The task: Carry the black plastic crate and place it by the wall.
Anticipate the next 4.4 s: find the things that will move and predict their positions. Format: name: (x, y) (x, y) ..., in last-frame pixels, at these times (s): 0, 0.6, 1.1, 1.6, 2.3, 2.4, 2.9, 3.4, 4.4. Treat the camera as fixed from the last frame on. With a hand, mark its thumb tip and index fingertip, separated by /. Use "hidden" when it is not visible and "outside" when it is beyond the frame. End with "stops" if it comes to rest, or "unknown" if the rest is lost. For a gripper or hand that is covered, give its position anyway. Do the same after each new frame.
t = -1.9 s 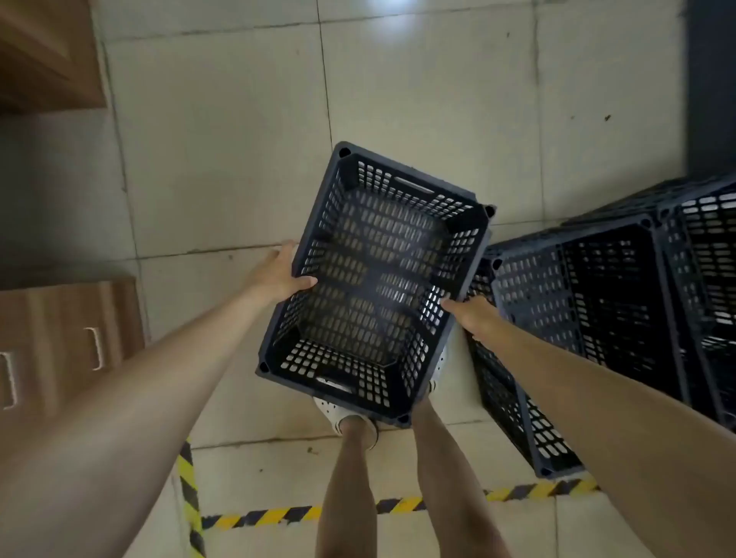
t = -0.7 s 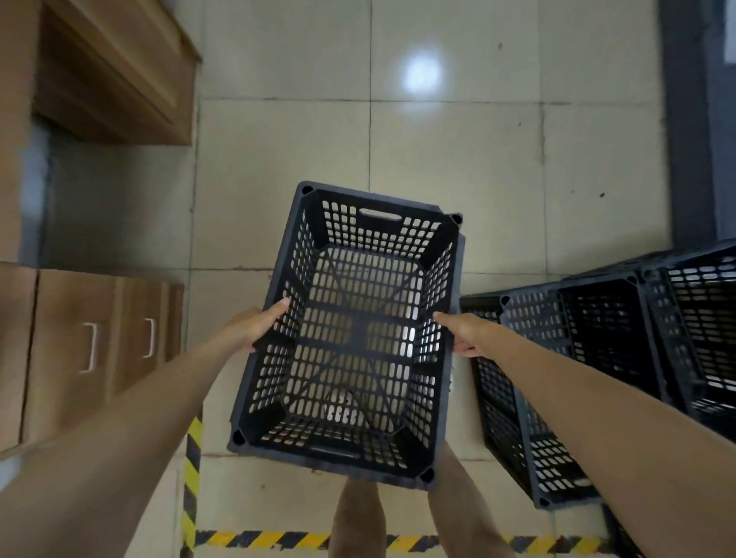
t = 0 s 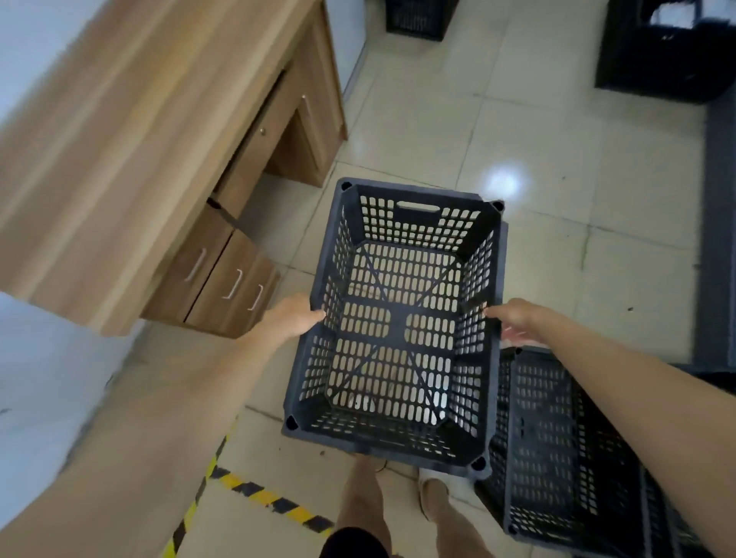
black plastic crate: (397, 326) (335, 467) outside outside outside outside outside (50, 466) (35, 468)
left hand: (325, 309)/(310, 314) (247, 466)/(241, 483) outside outside outside outside outside (6, 537)/(10, 546) outside
right hand: (488, 311)/(491, 318) (413, 417)/(425, 420) (226, 539)/(250, 523) outside (40, 448)/(62, 442) (37, 441)/(60, 436) (9, 434)/(20, 433) (65, 414)/(81, 407) (39, 430)/(50, 422)

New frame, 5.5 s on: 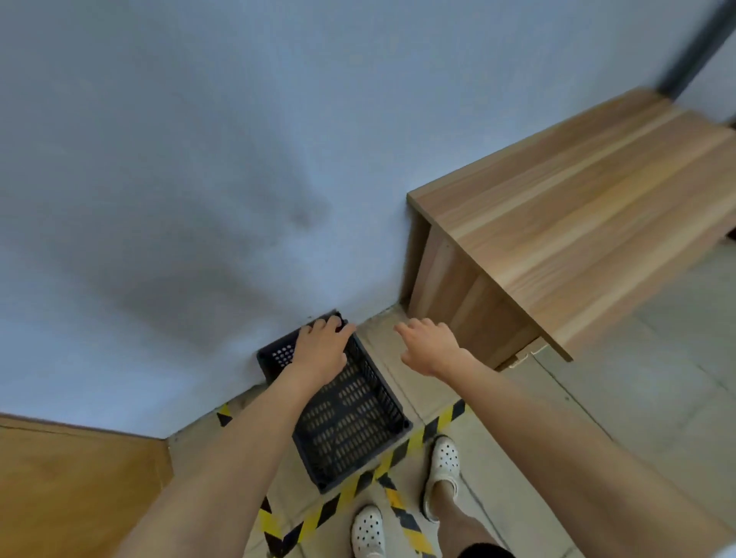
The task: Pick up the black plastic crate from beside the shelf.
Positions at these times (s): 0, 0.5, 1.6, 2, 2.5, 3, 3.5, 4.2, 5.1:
left hand: (342, 349)/(352, 323) (460, 368)/(482, 349) outside outside outside outside outside outside outside
right hand: (405, 349)/(399, 329) (532, 405)/(524, 374) outside outside outside outside outside outside outside

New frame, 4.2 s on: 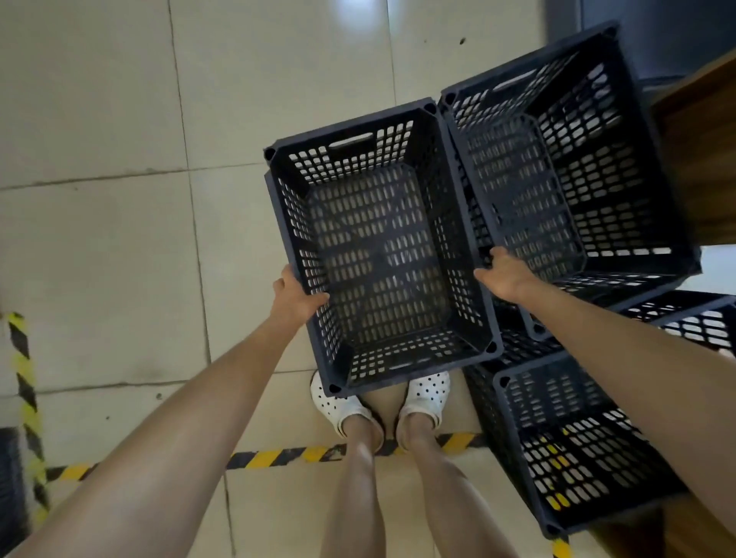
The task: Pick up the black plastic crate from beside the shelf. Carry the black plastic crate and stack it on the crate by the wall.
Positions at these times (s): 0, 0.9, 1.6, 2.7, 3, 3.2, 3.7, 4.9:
black plastic crate: (382, 247) (365, 314) (234, 301) outside outside outside outside outside
left hand: (326, 294)/(292, 268) (260, 323)/(240, 322) outside unknown
right hand: (476, 268)/(496, 249) (449, 292)/(457, 298) (377, 357)/(434, 346) unknown

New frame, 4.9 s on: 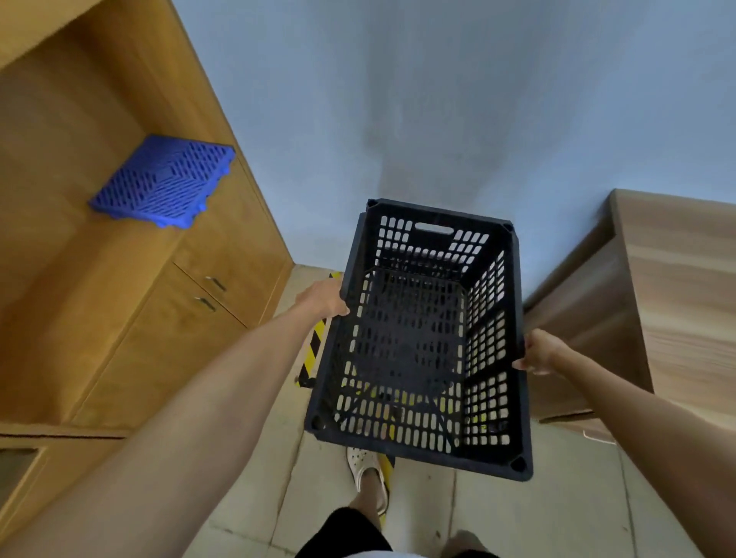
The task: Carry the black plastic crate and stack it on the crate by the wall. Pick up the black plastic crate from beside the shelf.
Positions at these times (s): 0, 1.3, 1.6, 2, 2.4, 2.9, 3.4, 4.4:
black plastic crate: (423, 337) (423, 266) (426, 268) (426, 270) (421, 272) (424, 273) (422, 250) (416, 252)
left hand: (348, 312)/(342, 298) (368, 261)/(360, 254) (370, 261)/(364, 255) (372, 265)/(366, 259) (366, 266)/(359, 262) (368, 269)/(361, 263) (379, 228)/(377, 220) (434, 37)/(441, 21)
right hand: (513, 367)/(524, 356) (480, 301)/(490, 292) (481, 303)/(491, 294) (479, 306)/(489, 297) (474, 308)/(484, 300) (483, 299)/(490, 298) (466, 240)/(471, 240) (549, 129)/(558, 132)

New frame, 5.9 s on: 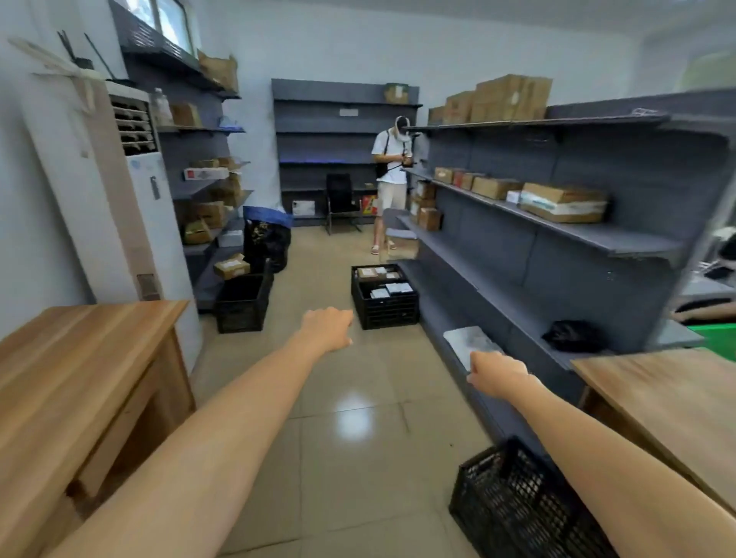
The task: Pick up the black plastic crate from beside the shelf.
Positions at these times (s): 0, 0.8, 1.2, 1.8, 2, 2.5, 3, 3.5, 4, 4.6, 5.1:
black plastic crate: (529, 506) (529, 506) (529, 506) (529, 506) (529, 506) (529, 506) (529, 506) (537, 532) (528, 543) (522, 544) (500, 484)
left hand: (351, 337)/(347, 321) (489, 332)/(494, 322) (531, 347)/(533, 337) (554, 348)/(552, 339) (552, 361)/(549, 352) (548, 396)/(544, 385) (547, 475)/(530, 453) (527, 500)/(510, 481) (504, 514)/(492, 484) (485, 502)/(479, 470) (465, 448)/(463, 416)
right hand: (477, 376)/(476, 371) (580, 380)/(587, 382) (630, 387)/(634, 390) (645, 370)/(641, 371) (631, 381)/(630, 382) (626, 415)/(626, 415) (615, 472)/(605, 461) (591, 493)/(593, 490) (582, 511)/(593, 503) (577, 511)/(585, 515) (564, 441)/(568, 441)

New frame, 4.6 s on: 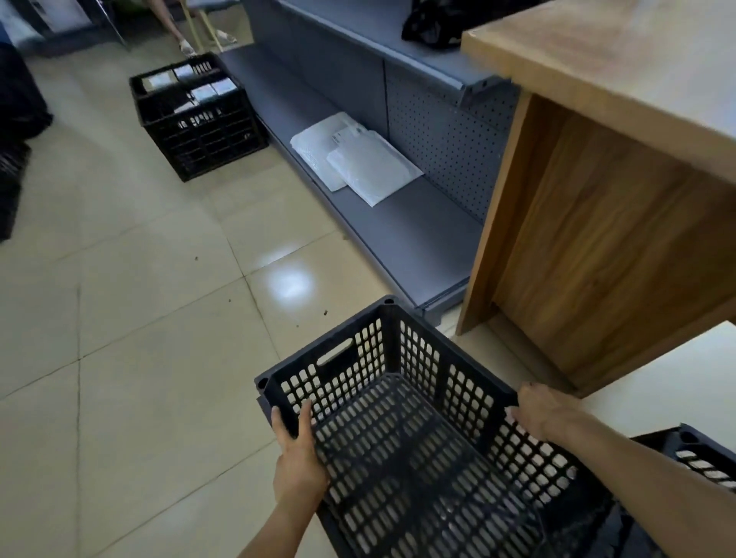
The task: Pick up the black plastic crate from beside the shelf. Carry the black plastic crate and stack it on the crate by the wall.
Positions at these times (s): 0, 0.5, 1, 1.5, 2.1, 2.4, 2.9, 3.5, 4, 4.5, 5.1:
black plastic crate: (423, 449) (344, 416) (34, 470) hidden hidden hidden hidden hidden hidden hidden hidden
left hand: (318, 461)/(304, 397) (70, 495)/(71, 366) unknown
right hand: (506, 403)/(520, 398) (452, 314)/(469, 301) unknown

